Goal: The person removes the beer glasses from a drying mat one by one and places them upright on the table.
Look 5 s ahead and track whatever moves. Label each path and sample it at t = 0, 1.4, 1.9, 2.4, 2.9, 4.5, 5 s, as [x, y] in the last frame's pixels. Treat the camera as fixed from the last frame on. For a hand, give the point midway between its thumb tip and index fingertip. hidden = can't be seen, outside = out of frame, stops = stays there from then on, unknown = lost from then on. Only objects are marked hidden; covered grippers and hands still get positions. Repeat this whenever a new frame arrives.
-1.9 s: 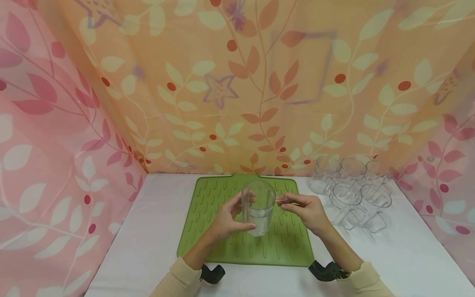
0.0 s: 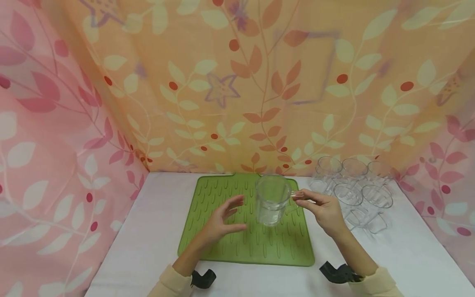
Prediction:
clear glass beer mug: [272, 200] [311, 178] [330, 171] [344, 169] [364, 168] hidden [432, 178]
left hand: [243, 212] [212, 220] [205, 224] [199, 227] [194, 231] [189, 242] [187, 245]
right hand: [297, 199] [339, 185] [359, 180] [375, 178] [397, 178] unknown

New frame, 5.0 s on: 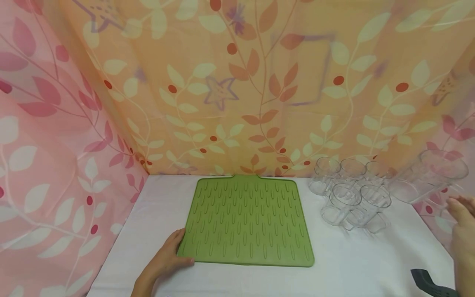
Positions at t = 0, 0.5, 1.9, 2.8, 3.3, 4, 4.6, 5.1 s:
clear glass beer mug: [428, 177] [432, 184] [402, 210] [395, 211] stops
right hand: [456, 195] [461, 204] [433, 226] [419, 227] [419, 228] [422, 228] [438, 222] [444, 218]

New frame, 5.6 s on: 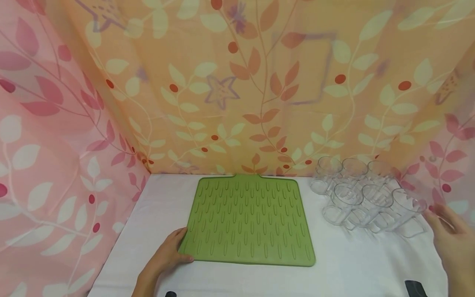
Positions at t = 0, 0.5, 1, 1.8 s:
right hand: [438, 208] [414, 198] [389, 194] [349, 188]

